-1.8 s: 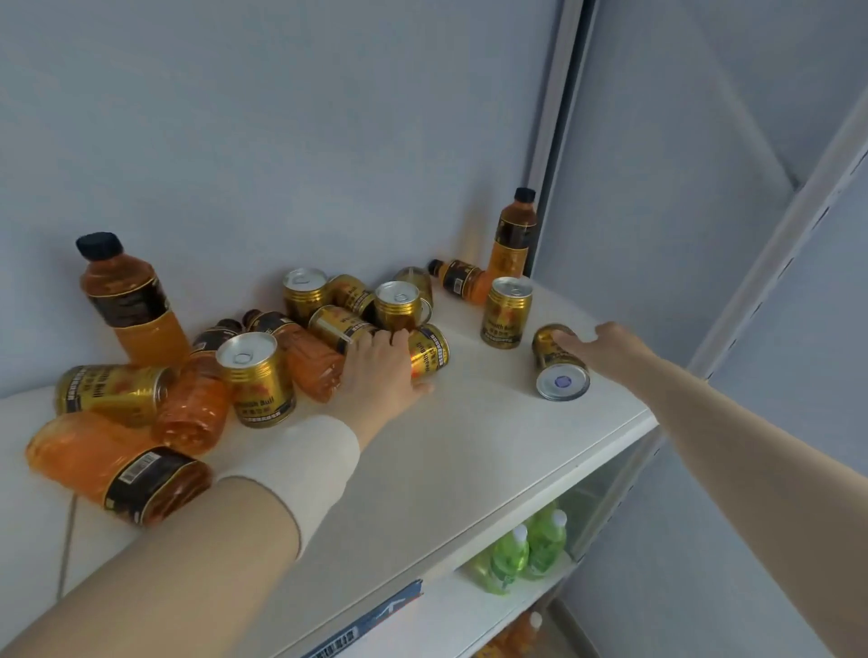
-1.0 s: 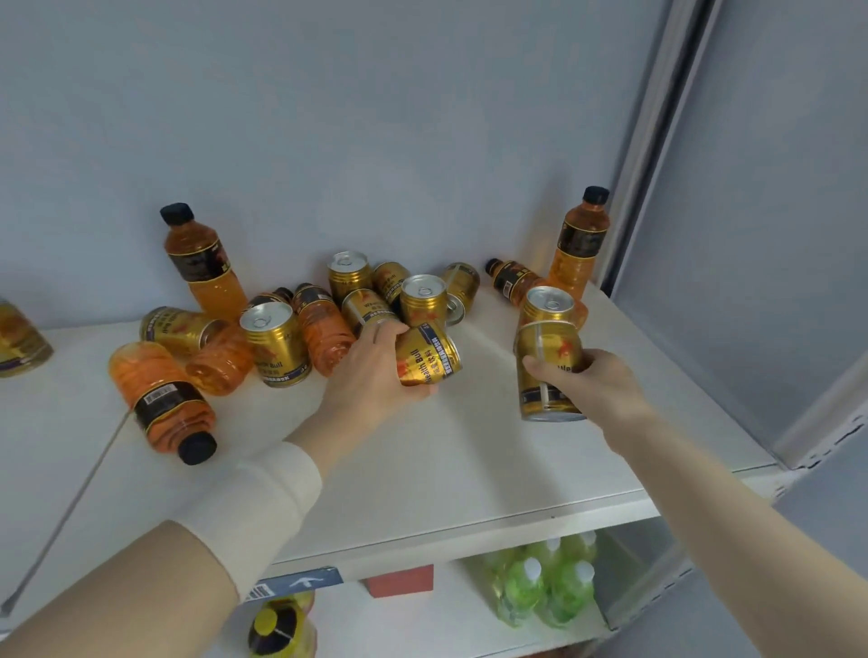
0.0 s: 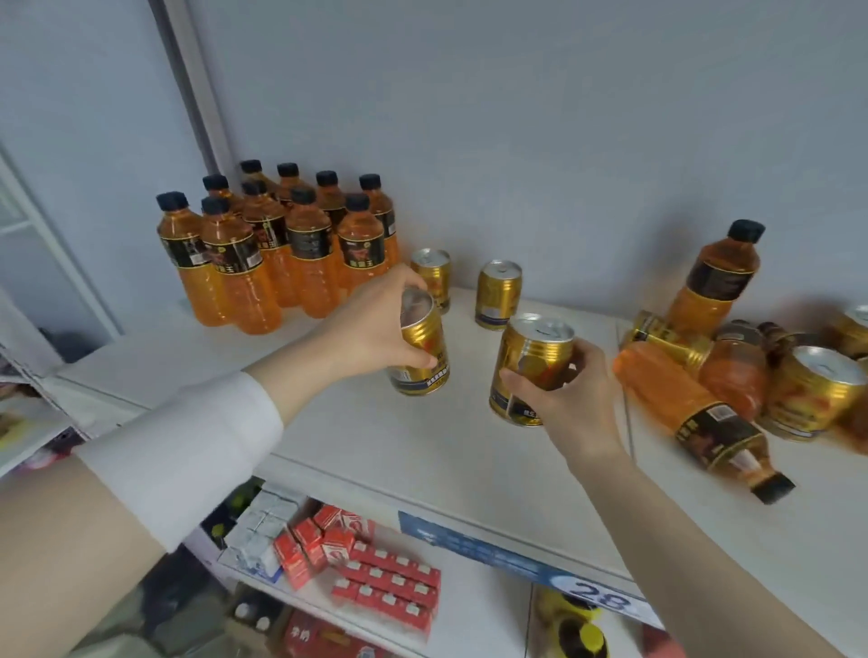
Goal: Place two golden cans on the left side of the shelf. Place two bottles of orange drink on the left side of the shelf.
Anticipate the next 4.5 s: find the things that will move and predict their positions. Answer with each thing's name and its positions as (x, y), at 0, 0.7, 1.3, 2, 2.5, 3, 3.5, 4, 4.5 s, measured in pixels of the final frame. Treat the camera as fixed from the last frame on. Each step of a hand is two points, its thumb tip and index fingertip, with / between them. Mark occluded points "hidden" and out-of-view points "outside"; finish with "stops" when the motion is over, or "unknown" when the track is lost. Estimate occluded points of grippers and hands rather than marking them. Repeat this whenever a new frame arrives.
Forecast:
golden can: (420, 346) (423, 331) stops
golden can: (532, 368) (494, 343) stops
orange drink bottle: (698, 418) (698, 418) (698, 418) (698, 418) (714, 433) (700, 428) (711, 325) (670, 346) (226, 337)
orange drink bottle: (715, 282) (715, 282) (715, 282) (715, 282) (715, 282) (716, 281) (775, 234) (793, 242) (368, 267)
left hand: (440, 361)/(432, 290) (431, 347)/(442, 291) (550, 291)/(571, 228) (702, 418)/(721, 370) (686, 443)/(734, 400) (687, 439)/(708, 387) (736, 340)/(694, 293) (714, 349)/(643, 292) (246, 322)/(208, 274)
right hand: (501, 372)/(556, 330) (467, 353)/(521, 323) (613, 311)/(657, 259) (848, 357)/outside (717, 286)/(763, 259) (705, 286)/(736, 265) (767, 229)/(800, 215) (793, 228)/(795, 200) (331, 261)/(390, 216)

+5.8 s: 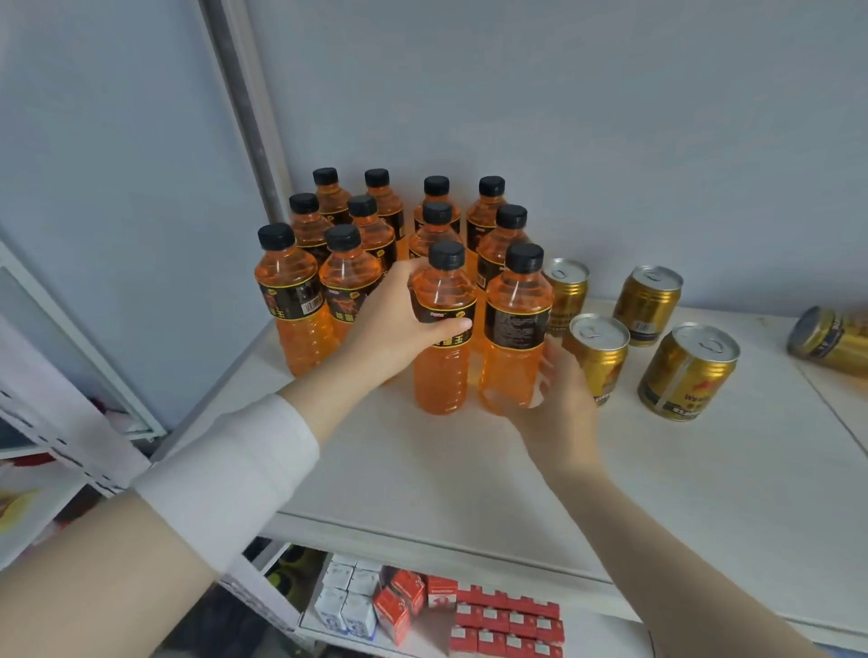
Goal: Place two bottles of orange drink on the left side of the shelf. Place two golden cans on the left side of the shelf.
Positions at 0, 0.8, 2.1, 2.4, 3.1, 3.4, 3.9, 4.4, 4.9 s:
golden can: outside outside outside outside outside outside (670, 486) (629, 475) (630, 486)
golden can: outside outside outside outside outside outside (829, 442) (765, 490) (767, 502)
left hand: (469, 316)/(429, 253) (473, 305)/(425, 216) outside outside outside outside (733, 495)/(671, 407) (675, 498)/(640, 402) (768, 509)/(696, 365)
right hand: (478, 390)/(528, 331) (513, 401)/(569, 356) outside outside outside outside (842, 442)/(832, 378) (749, 511)/(790, 438) (852, 492)/(854, 412)

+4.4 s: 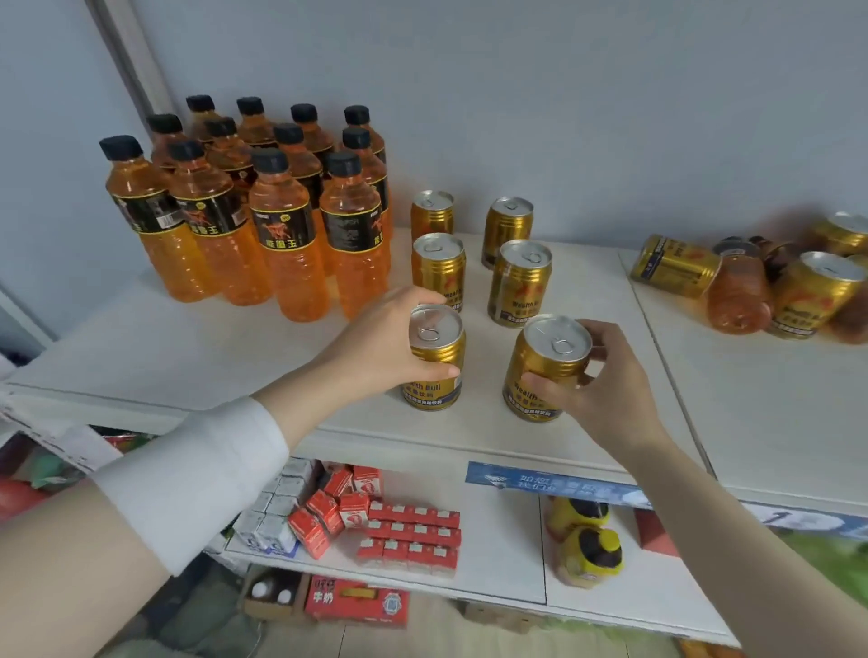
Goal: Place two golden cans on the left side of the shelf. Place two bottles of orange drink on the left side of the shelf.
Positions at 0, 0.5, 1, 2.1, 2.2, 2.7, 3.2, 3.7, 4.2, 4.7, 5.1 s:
orange drink bottle: outside outside outside outside outside outside outside outside outside outside (82, 166)
orange drink bottle: outside outside outside outside outside outside outside outside outside outside (450, 257)
left hand: (459, 369)/(448, 297) (493, 356)/(479, 258) (815, 262)/(793, 212) outside outside outside outside outside outside outside/(849, 102) (163, 107)/(97, 47)
right hand: (522, 380)/(565, 324) (566, 345)/(607, 297) outside outside outside outside outside outside outside outside (428, 266)/(423, 209)

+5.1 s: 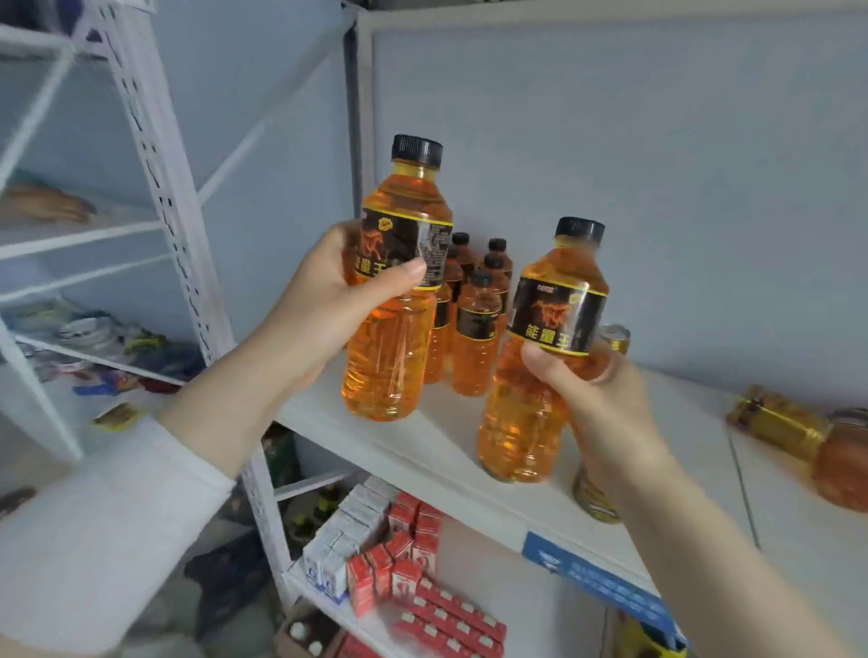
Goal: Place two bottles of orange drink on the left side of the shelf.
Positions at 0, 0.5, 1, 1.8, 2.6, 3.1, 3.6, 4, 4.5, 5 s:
orange drink bottle: (397, 279) (307, 304) (307, 308) (309, 296) stops
orange drink bottle: (542, 350) (380, 351) (345, 321) (351, 302) stops
left hand: (433, 263)/(401, 227) (332, 306)/(312, 271) (326, 315)/(323, 285) (313, 287)/(296, 249) (832, 385)/(814, 323) outside/(834, 443) outside/(833, 466) outside/(826, 495) outside/(844, 471) outside
right hand: (528, 350)/(532, 320) (354, 360)/(399, 338) (329, 336)/(367, 313) (344, 330)/(398, 304) outside outside outside outside outside outside

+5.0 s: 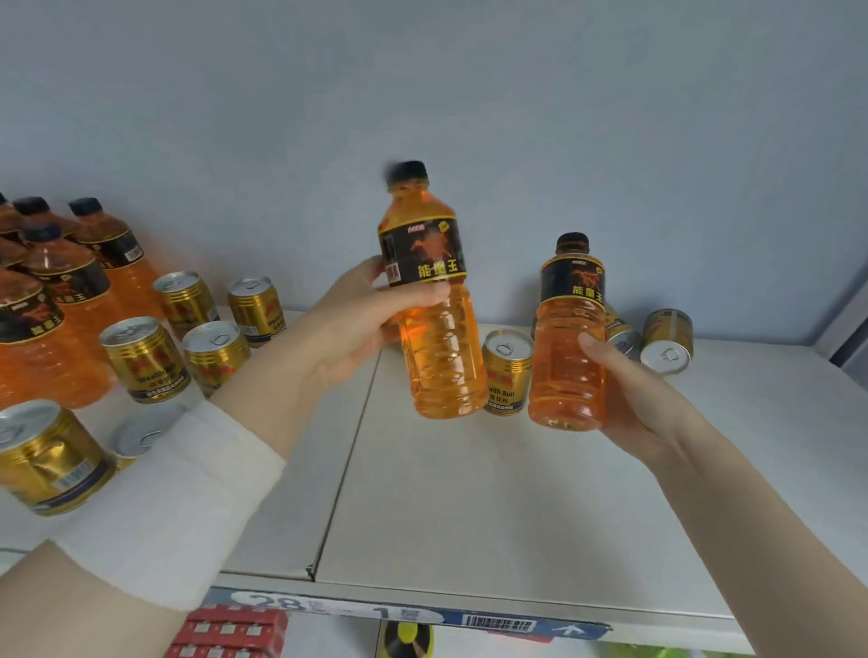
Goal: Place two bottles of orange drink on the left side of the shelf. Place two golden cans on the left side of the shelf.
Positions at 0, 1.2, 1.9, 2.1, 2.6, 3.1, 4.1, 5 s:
orange drink bottle: (431, 292) hidden outside outside outside outside hidden hidden
orange drink bottle: (570, 334) outside outside outside outside (46, 381) outside hidden
left hand: (449, 296)/(432, 264) outside outside outside outside outside (379, 316)/(380, 267) (421, 344)/(414, 304)
right hand: (576, 330)/(542, 336) outside outside outside outside outside/(31, 405) (475, 358)/(531, 303) (473, 365)/(518, 332)

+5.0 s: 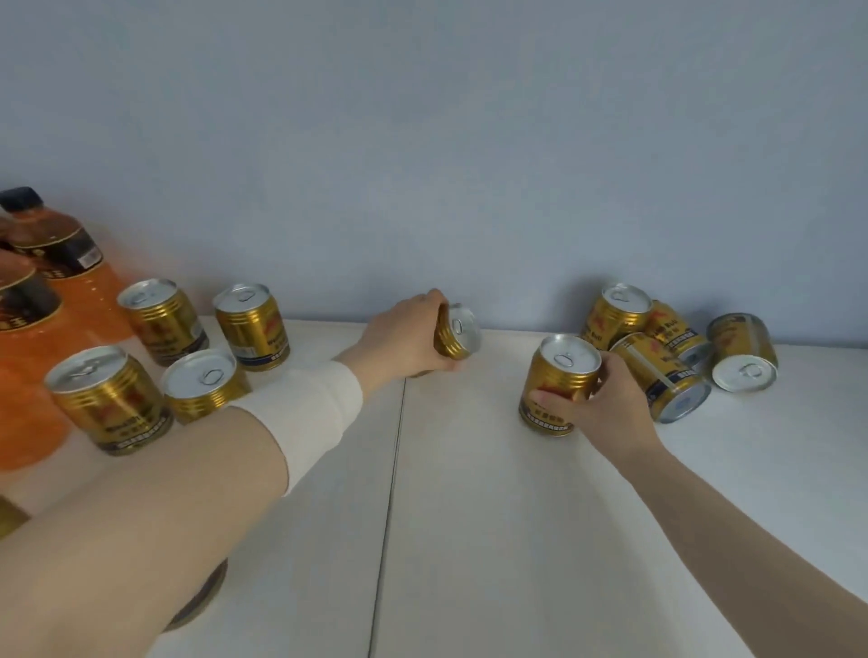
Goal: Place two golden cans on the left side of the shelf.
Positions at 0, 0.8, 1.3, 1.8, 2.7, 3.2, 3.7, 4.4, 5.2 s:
golden can: (450, 331) (364, 327) (375, 320) stops
golden can: (559, 385) (484, 343) (492, 338) (492, 338) (492, 338) (492, 338) (492, 338) (492, 338) hidden
golden can: (659, 377) (659, 377) (659, 377) (659, 377) (660, 386) (686, 381) (596, 420) (358, 424) hidden
golden can: (742, 353) (742, 353) (742, 353) (742, 353) (739, 353) (798, 351) (734, 386) (506, 436) (508, 433)
left hand: (458, 365)/(445, 314) (391, 339)/(367, 316) (404, 323)/(354, 263) (650, 247)/(622, 178) (683, 343)/(575, 342) (699, 373)/(647, 352) (611, 422)/(542, 351) (386, 444)/(360, 359) (618, 304)/(615, 238)
right hand: (528, 395)/(576, 349) (458, 349)/(499, 312) (477, 323)/(529, 286) (743, 267)/(760, 201) (708, 338)/(748, 352) (801, 337)/(824, 328) (741, 368)/(743, 320) (482, 429)/(514, 378) (714, 292)/(715, 231)

